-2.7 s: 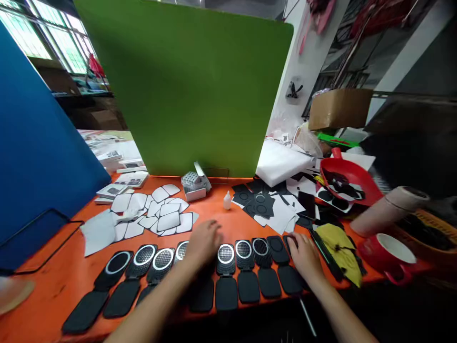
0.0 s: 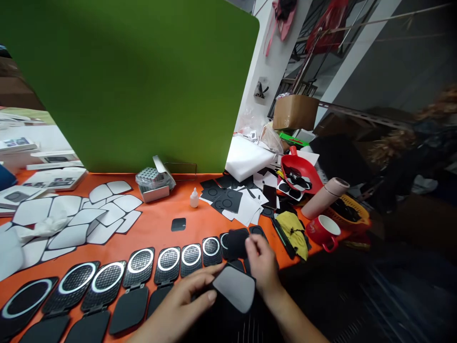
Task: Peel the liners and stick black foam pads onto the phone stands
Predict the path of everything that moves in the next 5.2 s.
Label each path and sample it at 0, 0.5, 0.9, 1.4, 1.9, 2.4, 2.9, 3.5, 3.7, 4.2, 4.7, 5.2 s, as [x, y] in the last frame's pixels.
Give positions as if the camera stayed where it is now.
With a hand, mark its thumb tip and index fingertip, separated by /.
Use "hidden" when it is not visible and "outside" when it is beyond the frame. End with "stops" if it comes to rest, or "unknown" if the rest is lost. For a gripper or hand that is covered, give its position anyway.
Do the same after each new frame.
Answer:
foam pad sheet with white liner: [233, 295] [247, 335] [246, 303] [246, 286] [249, 301] [248, 301] [247, 302] [246, 301] [246, 303] [245, 305] [219, 282] [198, 277]
black foam pad: [236, 244] [240, 286] [245, 245] [239, 220] [231, 242] [229, 244] stops
left hand: [215, 291]/[222, 292] [225, 331]/[230, 333] [231, 302]/[236, 304] [237, 270]/[236, 273] [240, 292]/[245, 289] [239, 292]/[244, 291] [239, 293]/[245, 289] [237, 293]/[244, 289] [237, 293]/[244, 289] [236, 294]/[244, 292] [219, 268]/[224, 280] [195, 266]/[190, 286]
right hand: [250, 242]/[246, 243] [240, 283]/[236, 275] [253, 244]/[250, 243] [246, 243]/[245, 225] [237, 243]/[239, 243] [237, 243]/[238, 244] [237, 243]/[237, 245] [236, 244]/[237, 246] [236, 244]/[237, 245] [230, 236]/[237, 238] [230, 285]/[224, 280] [209, 284]/[196, 285]

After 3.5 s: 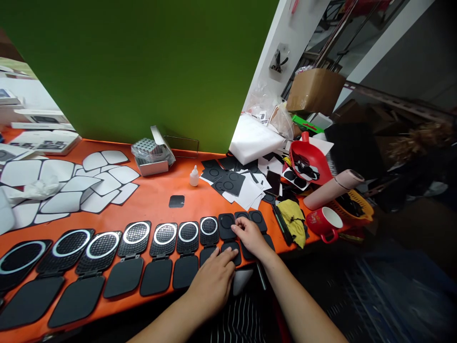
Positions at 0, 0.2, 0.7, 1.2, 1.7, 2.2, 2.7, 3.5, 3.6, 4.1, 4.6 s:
foam pad sheet with white liner: [240, 281] [240, 283] [239, 284] [216, 260] [197, 252] [191, 259] [191, 260] [187, 244] [187, 241] [82, 193] [82, 189]
black foam pad: hidden hidden hidden hidden hidden [176, 287] [174, 290] [165, 279] [163, 280] [227, 211] [206, 228]
left hand: [231, 273]/[238, 269] [231, 273]/[238, 269] [230, 273]/[238, 271] [215, 249]/[219, 260] [190, 245]/[184, 263] [183, 246]/[181, 257] [186, 246]/[185, 253] [180, 235]/[176, 248] [177, 236]/[174, 245] [76, 203]/[72, 204] [206, 279]/[221, 259]
right hand: [235, 226]/[235, 228] [235, 226]/[235, 228] [229, 218]/[235, 220] [225, 266]/[219, 260] [204, 264]/[191, 263] [192, 266]/[182, 258] [190, 269]/[180, 263] [189, 258]/[185, 250] [191, 258]/[183, 256] [239, 215]/[240, 212] [216, 223]/[218, 223]

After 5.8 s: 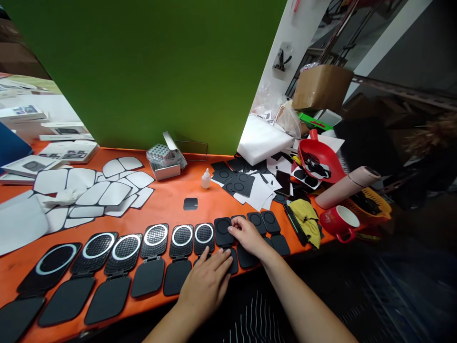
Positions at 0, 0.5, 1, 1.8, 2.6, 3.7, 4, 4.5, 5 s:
foam pad sheet with white liner: hidden hidden hidden [244, 191] [210, 237] [224, 313] [220, 320] [216, 292] [217, 287]
black foam pad: hidden hidden hidden hidden [210, 223] [216, 266] [222, 267] [203, 237] [202, 238]
left hand: [225, 274]/[237, 259] [225, 274]/[236, 259] [225, 275]/[236, 261] [227, 269]/[236, 257] [205, 243]/[209, 238] [203, 323]/[206, 320] [195, 333]/[197, 327] [204, 294]/[209, 296] [200, 287]/[206, 287]
right hand: [231, 228]/[231, 227] [231, 228]/[230, 228] [224, 225]/[230, 220] [247, 197]/[242, 188] [219, 260]/[208, 241] [217, 277]/[211, 259] [215, 282]/[214, 266] [210, 239]/[215, 241] [209, 240]/[213, 242]

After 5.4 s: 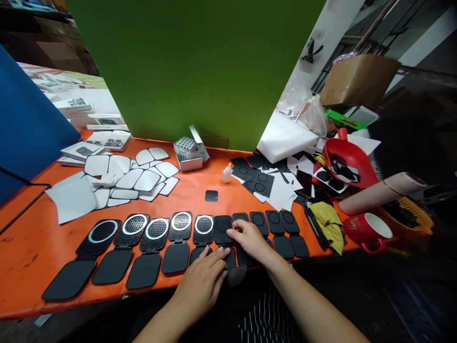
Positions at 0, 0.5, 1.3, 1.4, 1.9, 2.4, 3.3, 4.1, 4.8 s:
foam pad sheet with white liner: [236, 276] [235, 276] [235, 273] [233, 260] [220, 260] [146, 176] stops
black foam pad: hidden hidden hidden hidden [223, 288] [244, 210] [204, 229] stops
left hand: [223, 272]/[229, 273] [223, 272]/[229, 273] [226, 270]/[229, 273] [225, 262]/[228, 269] [222, 263]/[221, 269] [141, 187]/[137, 185] [202, 274]/[212, 261] stops
right hand: [229, 232]/[234, 235] [229, 231]/[232, 236] [233, 207]/[234, 211] [234, 222]/[231, 225] [225, 273]/[222, 274] [258, 233]/[259, 217] [210, 228]/[211, 219] stops

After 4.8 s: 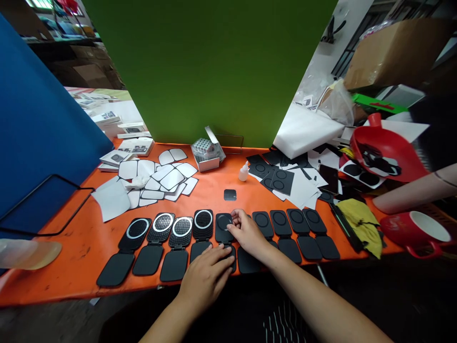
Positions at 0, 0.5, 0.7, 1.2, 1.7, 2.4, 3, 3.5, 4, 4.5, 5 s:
foam pad sheet with white liner: [279, 179] [279, 179] [279, 179] [280, 178] [245, 238] [242, 261] [224, 310] [216, 270] stops
black foam pad: hidden hidden hidden hidden [243, 223] [270, 221] [227, 243] [202, 224] stops
left hand: [227, 269]/[236, 258] [227, 270]/[237, 259] [226, 270]/[236, 259] [228, 272]/[235, 260] [235, 235]/[242, 225] [227, 262]/[231, 255] [209, 300]/[211, 300] [210, 266]/[218, 260] [209, 265]/[218, 257] [208, 265]/[217, 260] [207, 266]/[216, 262]
right hand: [231, 226]/[230, 217] [230, 226]/[228, 216] [226, 225]/[226, 218] [270, 187]/[272, 178] [249, 263]/[235, 252] [282, 216]/[274, 225] [239, 245]/[240, 248] [208, 223]/[211, 225] stops

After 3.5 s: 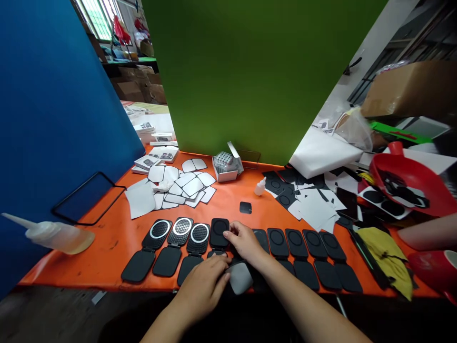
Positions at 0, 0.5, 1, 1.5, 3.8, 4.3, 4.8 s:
black foam pad: hidden hidden hidden hidden [250, 249] [250, 256] [258, 269]
foam pad sheet with white liner: [239, 278] [237, 276] [237, 277] [236, 278] hidden [263, 330] outside
black folding phone stand: hidden hidden hidden hidden [284, 271] [283, 277] [285, 292]
black folding phone stand: [218, 250] [218, 250] [218, 250] [218, 250] hidden [238, 274] [251, 290]
right hand: [226, 233]/[228, 235] [225, 234]/[227, 236] [225, 234]/[226, 237] [226, 234]/[225, 236] [287, 315]/[274, 310] [290, 315]/[273, 312] [270, 273]/[265, 274]

